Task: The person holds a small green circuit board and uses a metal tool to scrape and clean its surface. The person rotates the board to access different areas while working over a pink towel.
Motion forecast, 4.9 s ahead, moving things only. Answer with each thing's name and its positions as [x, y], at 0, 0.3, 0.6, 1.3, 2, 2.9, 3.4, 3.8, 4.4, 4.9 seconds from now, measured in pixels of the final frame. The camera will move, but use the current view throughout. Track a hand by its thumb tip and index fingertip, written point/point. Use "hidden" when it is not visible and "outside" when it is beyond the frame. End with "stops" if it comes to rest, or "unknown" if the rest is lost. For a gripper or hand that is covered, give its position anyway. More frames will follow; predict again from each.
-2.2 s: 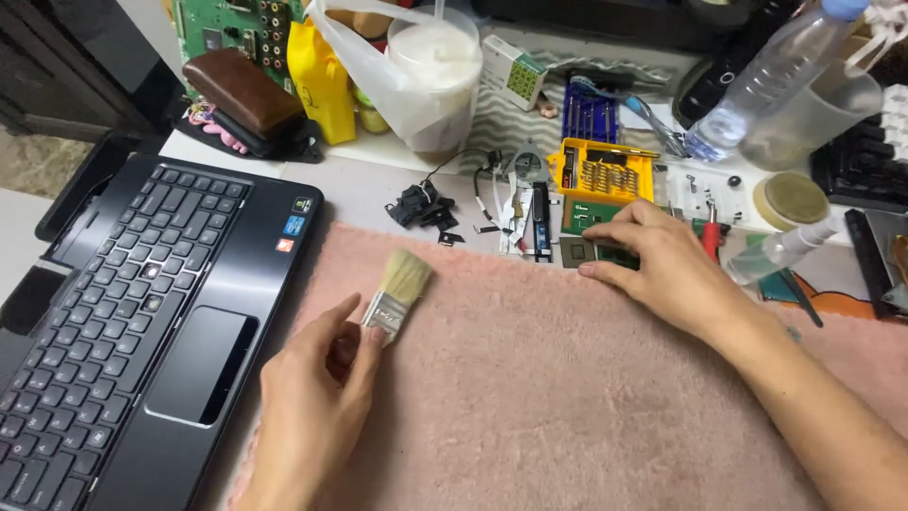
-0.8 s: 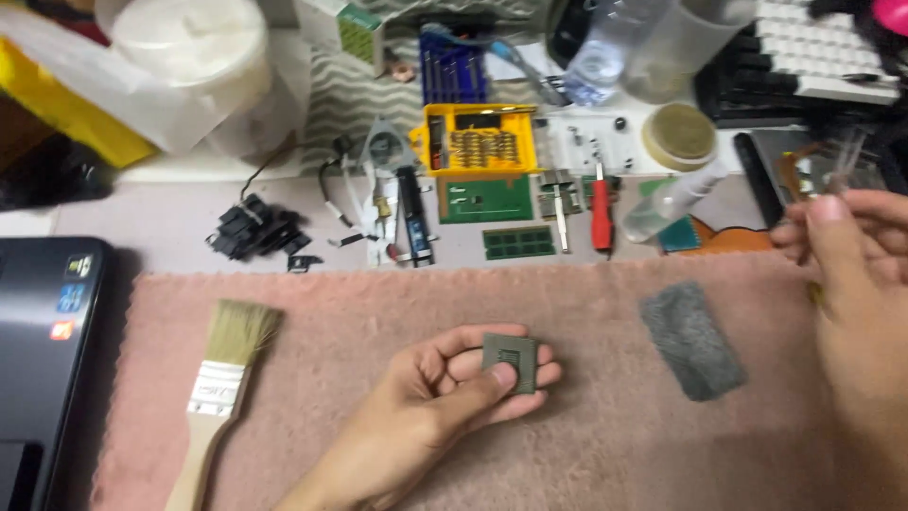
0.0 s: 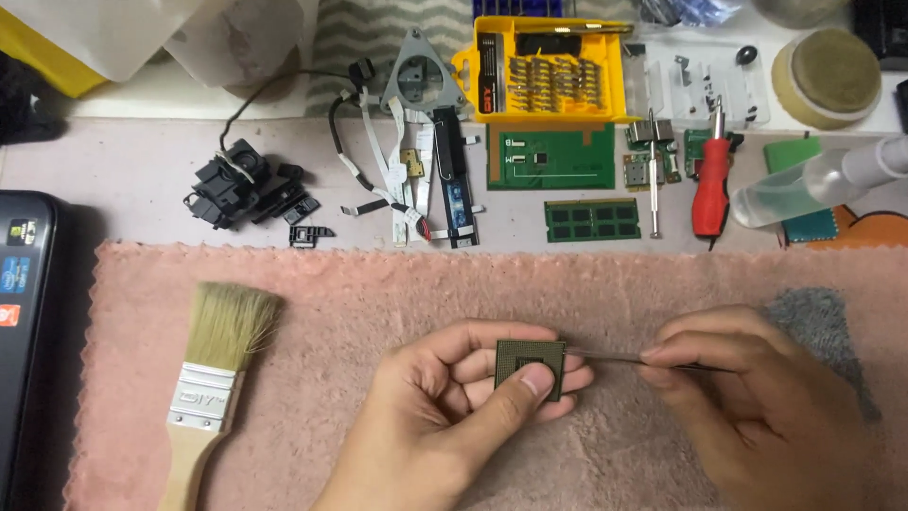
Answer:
small square green processor board: [529, 369] [530, 372] [531, 375] [553, 402] [536, 381] [556, 400] [573, 419] [538, 367] [534, 385] [541, 397]
metal tweezers: [650, 361] [651, 357] [649, 355] [614, 398] [652, 362] [616, 392] [612, 411] [653, 357] [673, 352] [659, 369]
left hand: [543, 385]/[560, 344] [546, 387]/[564, 349] [546, 388]/[564, 353] [573, 426]/[590, 387] [550, 397]/[567, 357] [575, 433]/[592, 385] [586, 449]/[603, 413] [548, 389]/[559, 352] [548, 400]/[561, 349] [556, 411]/[571, 364]
right hand: [645, 359]/[644, 351] [656, 357]/[653, 346] [655, 354]/[650, 350] [611, 408]/[598, 402] [659, 359]/[651, 352] [601, 405]/[596, 403] [605, 424]/[609, 391] [663, 372]/[672, 358] [691, 356]/[669, 342] [688, 372]/[658, 364]

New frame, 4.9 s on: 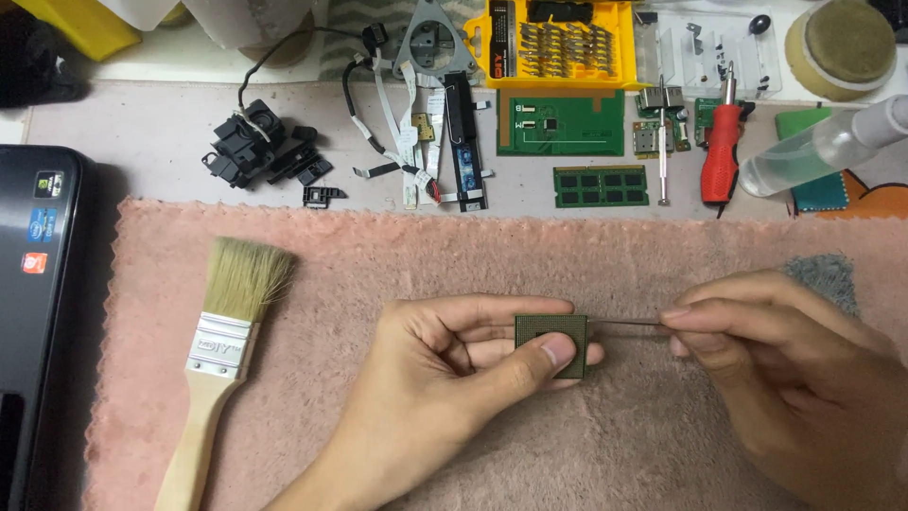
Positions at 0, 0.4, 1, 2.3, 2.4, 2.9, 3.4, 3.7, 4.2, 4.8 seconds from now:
small square green processor board: [550, 345] [553, 348] [571, 352] [573, 378] [572, 380] [569, 380] [569, 382] [576, 385] [584, 389] [576, 367]
metal tweezers: [667, 325] [666, 325] [618, 348] [624, 380] [623, 381] [624, 380] [626, 383] [632, 383] [638, 388] [623, 367]
left hand: [565, 356]/[580, 316] [565, 358]/[582, 317] [585, 380]/[599, 338] [584, 398]/[603, 369] [584, 398]/[603, 369] [583, 397]/[604, 370] [583, 400]/[606, 371] [579, 404]/[607, 375] [584, 409]/[611, 376] [599, 399]/[609, 364]
right hand: [695, 326]/[665, 321] [691, 324]/[665, 321] [642, 366]/[616, 351] [616, 391]/[603, 353] [617, 392]/[606, 353] [617, 392]/[609, 352] [608, 405]/[615, 362] [617, 391]/[626, 352] [628, 388]/[613, 362] [618, 366]/[614, 354]

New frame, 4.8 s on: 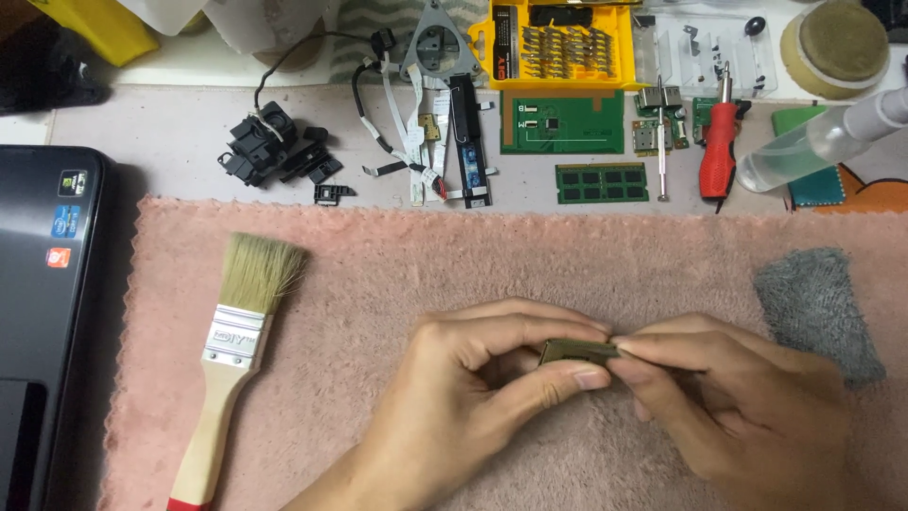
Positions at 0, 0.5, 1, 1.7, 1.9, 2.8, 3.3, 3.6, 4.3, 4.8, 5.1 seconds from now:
small square green processor board: [579, 352] [571, 352] [587, 380] [585, 380] [585, 379] [582, 378] [580, 379] [580, 381] [599, 385] [597, 378] [604, 374]
metal tweezers: [624, 355] [652, 345] [672, 363] [674, 360] [685, 358] [723, 358] [723, 358] [719, 357] [669, 386] [658, 381] [681, 386]
left hand: [600, 381]/[610, 349] [597, 376]/[608, 336] [618, 402]/[623, 363] [611, 403]/[617, 364] [612, 399]/[612, 365] [607, 395]/[614, 364] [605, 393]/[612, 362] [607, 394]/[613, 363] [610, 402]/[638, 371] [617, 400]/[635, 366] [618, 406]/[637, 370]
right hand: [620, 354]/[616, 343] [626, 361]/[628, 322] [615, 375]/[627, 362] [632, 371]/[650, 370] [641, 369]/[664, 374] [684, 361]/[716, 367] [689, 359]/[718, 365] [679, 361]/[714, 367] [626, 409]/[636, 351] [638, 390]/[646, 367] [641, 401]/[654, 367]

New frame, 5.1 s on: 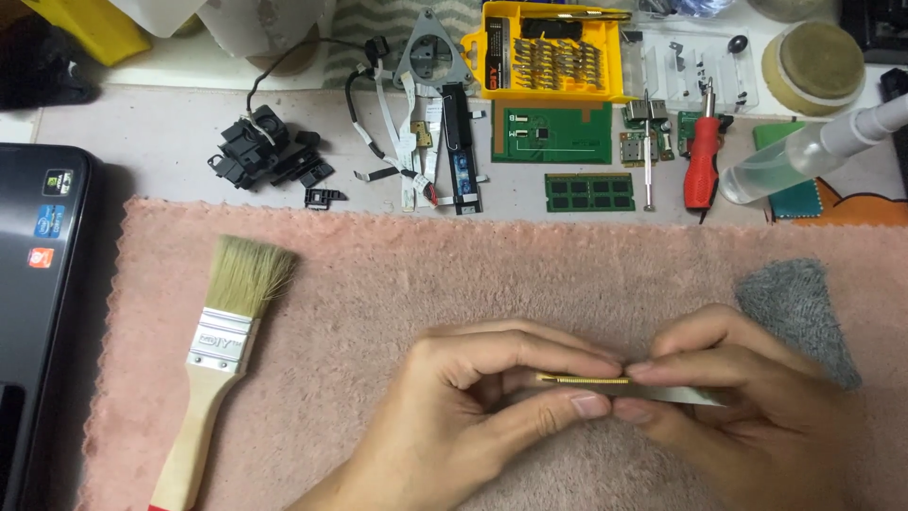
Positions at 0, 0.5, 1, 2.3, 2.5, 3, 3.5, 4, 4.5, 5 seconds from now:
metal tweezers: [661, 392] [671, 390] [649, 381] [642, 363] stops
left hand: [598, 410]/[617, 376] [599, 401]/[614, 371] [596, 395]/[613, 365] [587, 381]/[603, 348] stops
right hand: [622, 407]/[635, 373] [626, 396]/[629, 371] [639, 389]/[625, 365] [627, 368]/[611, 349] [627, 369]/[611, 348] [629, 367]/[610, 353] stops

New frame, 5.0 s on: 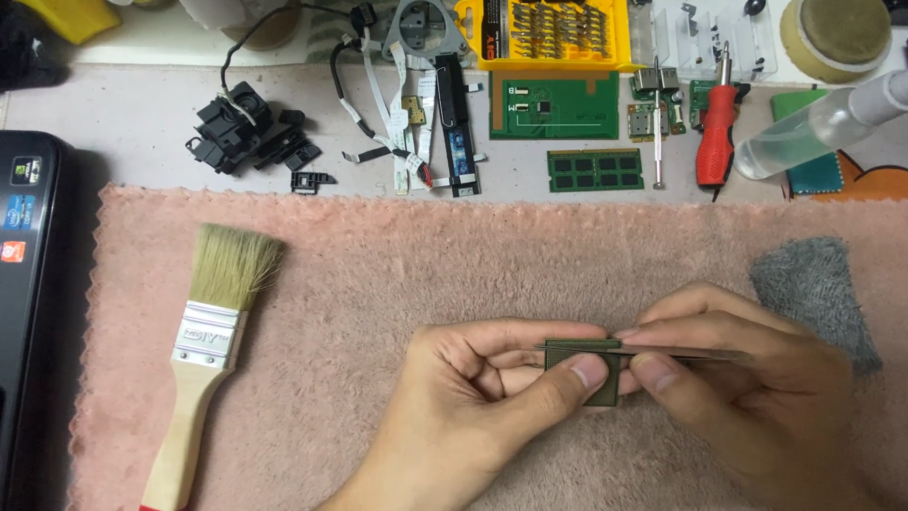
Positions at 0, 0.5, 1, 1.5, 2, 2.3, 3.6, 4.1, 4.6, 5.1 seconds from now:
small square green processor board: [582, 373] [581, 373] [595, 380] [597, 382] [598, 384] [597, 383] [601, 388] [600, 387] [598, 381] [597, 378]
metal tweezers: [650, 351] [649, 350] [673, 356] [682, 357] [686, 357] [688, 356] [697, 364] [703, 366] [736, 355] [751, 347]
left hand: [593, 373]/[612, 340] [594, 374]/[610, 341] [604, 392]/[623, 339] [606, 393]/[623, 344] [605, 393]/[624, 346] [601, 389]/[624, 345] [601, 389]/[626, 349] [604, 389]/[628, 349] [596, 384]/[621, 342] [599, 380]/[625, 340]
right hand: [637, 357]/[619, 344] [638, 360]/[619, 345] [615, 370]/[608, 330] [628, 366]/[634, 357] [638, 364]/[640, 355] [646, 361]/[647, 351] [650, 365]/[654, 354] [659, 364]/[664, 351] [706, 352]/[702, 324] [721, 346]/[706, 317]

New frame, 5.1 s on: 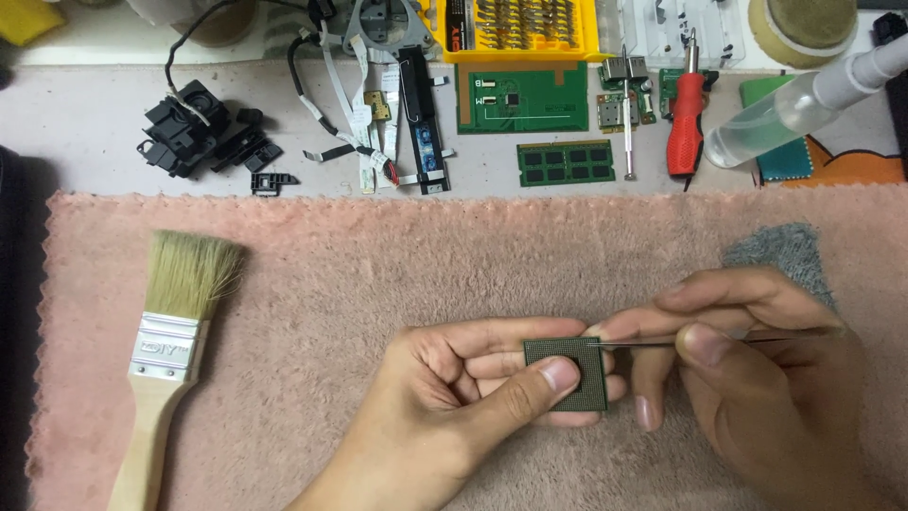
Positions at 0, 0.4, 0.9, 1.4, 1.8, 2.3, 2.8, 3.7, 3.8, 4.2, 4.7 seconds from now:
metal tweezers: [717, 338] [720, 335] [711, 323] [707, 318] [702, 315] [701, 315] [701, 316] [676, 334] [657, 355] [669, 368] [635, 358]
left hand: [566, 377]/[593, 334] [565, 378]/[593, 334] [563, 373]/[585, 330] [559, 370]/[579, 325] [555, 371]/[579, 325] [556, 372]/[577, 325] [556, 371]/[577, 327] [568, 389]/[585, 325] [575, 395]/[582, 307] [573, 399]/[577, 361] [573, 395]/[589, 341]
right hand: [688, 338]/[672, 309] [689, 334]/[672, 309] [678, 323]/[655, 324] [677, 306]/[651, 317] [677, 306]/[651, 309] [677, 304]/[656, 314] [677, 305]/[650, 319] [638, 347]/[616, 342] [624, 368]/[585, 315] [635, 387]/[600, 322] [603, 368]/[603, 343]

